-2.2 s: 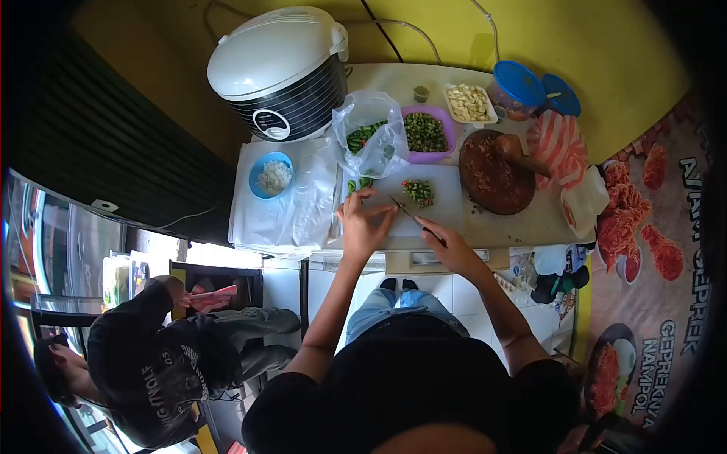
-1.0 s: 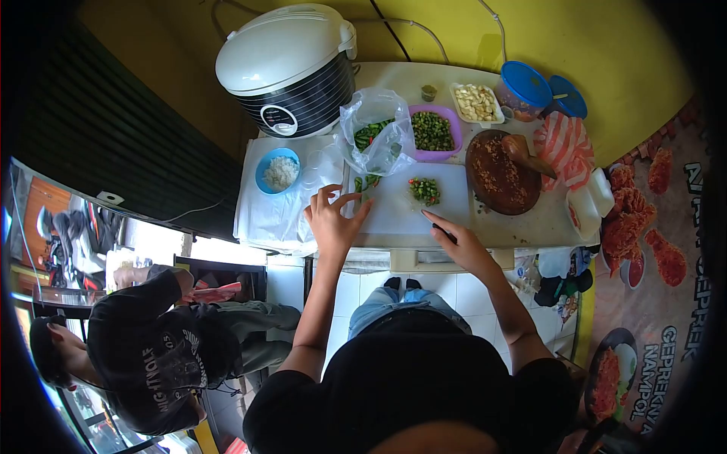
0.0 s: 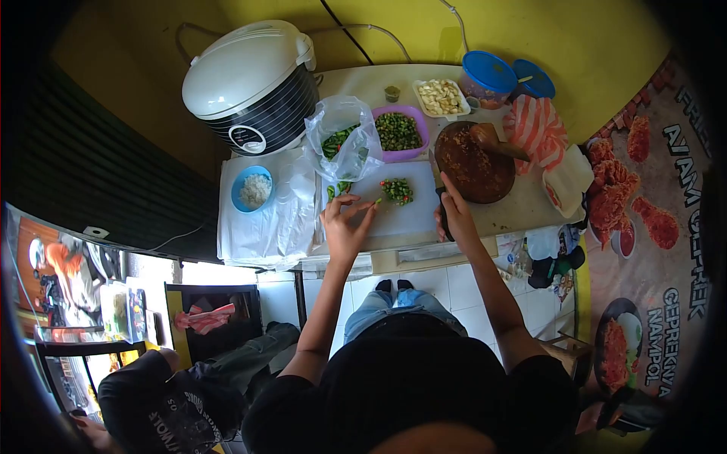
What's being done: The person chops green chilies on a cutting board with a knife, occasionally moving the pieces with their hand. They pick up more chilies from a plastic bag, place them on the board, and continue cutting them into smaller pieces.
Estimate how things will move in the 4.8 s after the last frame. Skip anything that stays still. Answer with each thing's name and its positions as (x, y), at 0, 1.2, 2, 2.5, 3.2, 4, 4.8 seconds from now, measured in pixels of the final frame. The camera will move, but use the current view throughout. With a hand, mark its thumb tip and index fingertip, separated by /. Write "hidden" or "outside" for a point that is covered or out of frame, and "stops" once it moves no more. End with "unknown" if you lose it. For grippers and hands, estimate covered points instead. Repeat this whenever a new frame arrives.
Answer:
black-handled knife: (438, 191) (437, 198) (437, 174) (436, 183) (440, 204) (437, 177) (438, 199)
right hand: (443, 193)/(441, 173) (440, 208)/(438, 184) (430, 186)/(433, 165) (431, 197)/(433, 176) (434, 223)/(436, 200) (440, 194)/(441, 169) (438, 222)/(439, 196)

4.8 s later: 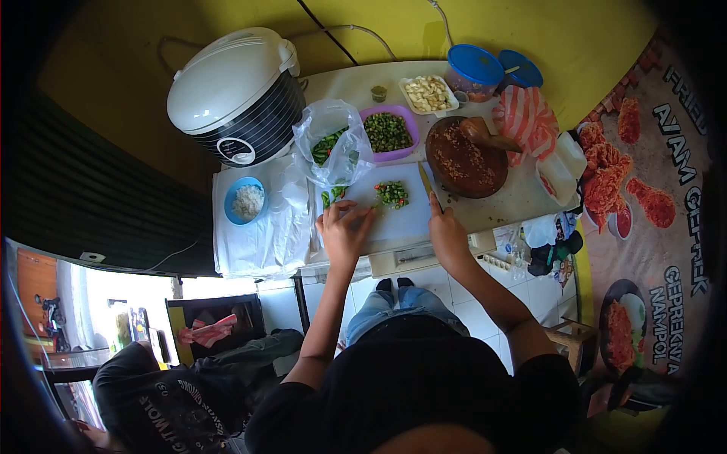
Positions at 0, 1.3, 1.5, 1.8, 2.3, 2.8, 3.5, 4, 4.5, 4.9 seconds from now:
black-handled knife: (433, 196) (438, 203) (428, 194) (429, 186) (424, 199) (426, 201) (403, 225) stops
green chili: hidden (374, 207) (375, 207) (373, 207) (372, 206) (370, 204) (357, 203) (368, 207) stops
right hand: (434, 220)/(433, 194) (441, 225)/(439, 199) (436, 212)/(432, 191) (434, 197)/(429, 180) (424, 223)/(427, 189) (427, 233)/(429, 194) (412, 243)/(403, 220) (408, 235)/(399, 218) (409, 238)/(398, 219) (405, 233)/(394, 216)

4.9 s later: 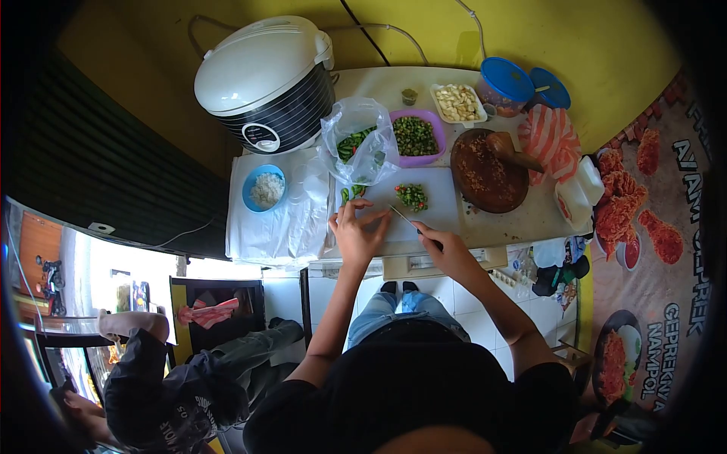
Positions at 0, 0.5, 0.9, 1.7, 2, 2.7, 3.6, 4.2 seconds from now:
green chili: hidden hidden hidden hidden hidden hidden (361, 192) (373, 208)
left hand: (387, 217)/(382, 211) (385, 215)/(381, 210) (385, 216)/(380, 209) (385, 216)/(381, 211) (385, 215)/(380, 211) (383, 211)/(382, 205) (371, 205)/(369, 198) (383, 210)/(373, 200)

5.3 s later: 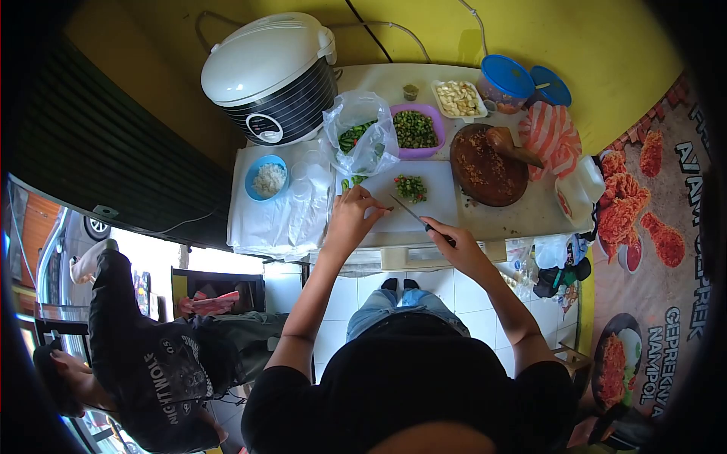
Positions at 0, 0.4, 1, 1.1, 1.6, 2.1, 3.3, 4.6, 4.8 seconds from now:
green chili: (387, 209) (389, 210) (390, 209) (390, 209) (382, 211) (392, 210) (399, 197) stops
left hand: (385, 214)/(380, 207) (386, 215)/(382, 208) (388, 216)/(388, 208) (387, 216)/(389, 208) (377, 217)/(376, 208) (386, 215)/(384, 208) (396, 205)/(392, 197) stops
right hand: (430, 235)/(422, 218) (428, 240)/(420, 225) (423, 242)/(418, 226) (422, 241)/(416, 224) (425, 252)/(419, 229) (437, 243)/(430, 226) (442, 238)/(433, 225) (435, 224)/(427, 211) (437, 227)/(427, 215)

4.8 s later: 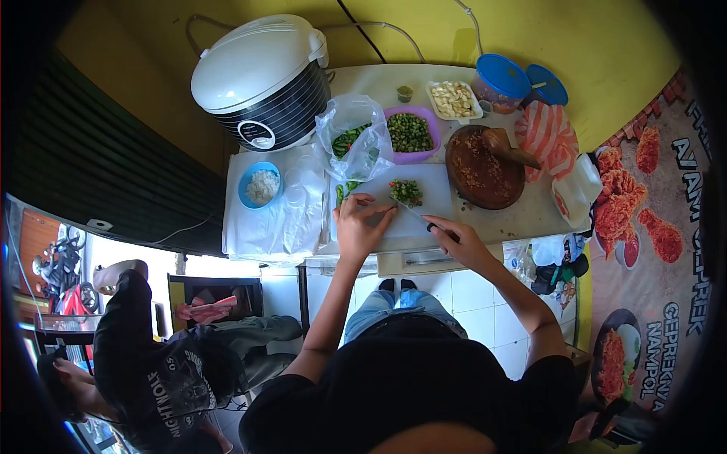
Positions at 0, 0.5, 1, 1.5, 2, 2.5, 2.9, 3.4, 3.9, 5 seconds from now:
black-handled knife: (427, 222) (424, 227) (418, 225) (418, 225) (417, 228) (411, 222) (418, 232) (416, 228) (421, 216) (416, 229)
green chili: hidden hidden hidden hidden hidden hidden hidden hidden (341, 195) (381, 211)
left hand: (391, 214)/(386, 209) (390, 215)/(386, 209) (388, 215)/(385, 209) (386, 215)/(381, 208) (383, 214)/(379, 207) (383, 215)/(379, 210) (382, 214)/(378, 208) (365, 202)/(363, 194) (338, 201)/(336, 196) (383, 218)/(380, 212)
right hand: (433, 232)/(423, 219) (432, 239)/(422, 222) (423, 235)/(414, 218) (426, 237)/(417, 219) (424, 240)/(415, 221) (416, 234)/(409, 216) (425, 244)/(418, 225) (425, 238)/(417, 218) (425, 228)/(418, 211) (424, 239)/(415, 225)

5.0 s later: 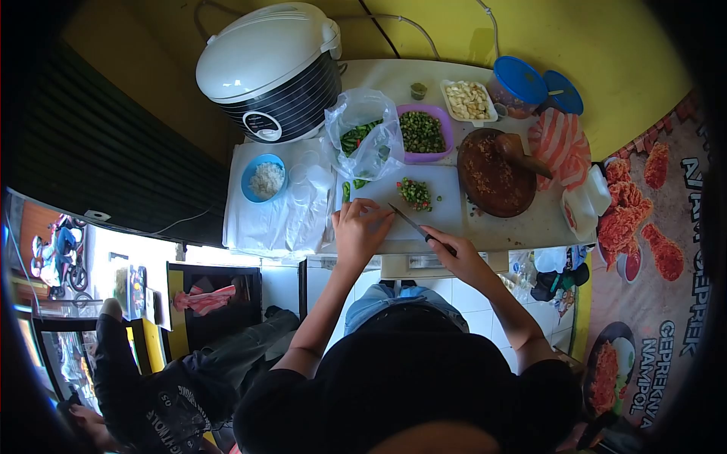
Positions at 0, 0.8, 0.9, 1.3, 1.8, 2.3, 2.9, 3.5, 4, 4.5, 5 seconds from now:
black-handled knife: (424, 233) (424, 238) (424, 237) (470, 180) (479, 172) (426, 229) (421, 234) (435, 221) (429, 229) (430, 224) (430, 212)
green chili: (389, 212) (386, 214) (384, 214) (391, 214) (391, 213) (394, 212) (392, 212) (398, 200) (392, 203) hidden hidden
left hand: (390, 220)/(387, 213) (382, 221)/(379, 213) (381, 220)/(377, 213) (388, 220)/(383, 213) (386, 218)/(383, 213) (390, 218)/(387, 211) (390, 218)/(385, 212) (396, 208)/(393, 202) (384, 205)/(383, 201) (380, 194)/(385, 185) (357, 154)/(367, 142)
right hand: (431, 244)/(422, 229) (429, 255)/(420, 232) (431, 256)/(423, 233) (472, 194)/(470, 172) (483, 175)/(479, 159) (435, 243)/(425, 222) (429, 252)/(421, 227) (441, 236)/(435, 211) (437, 246)/(431, 226) (439, 241)/(432, 222) (438, 229)/(432, 208)

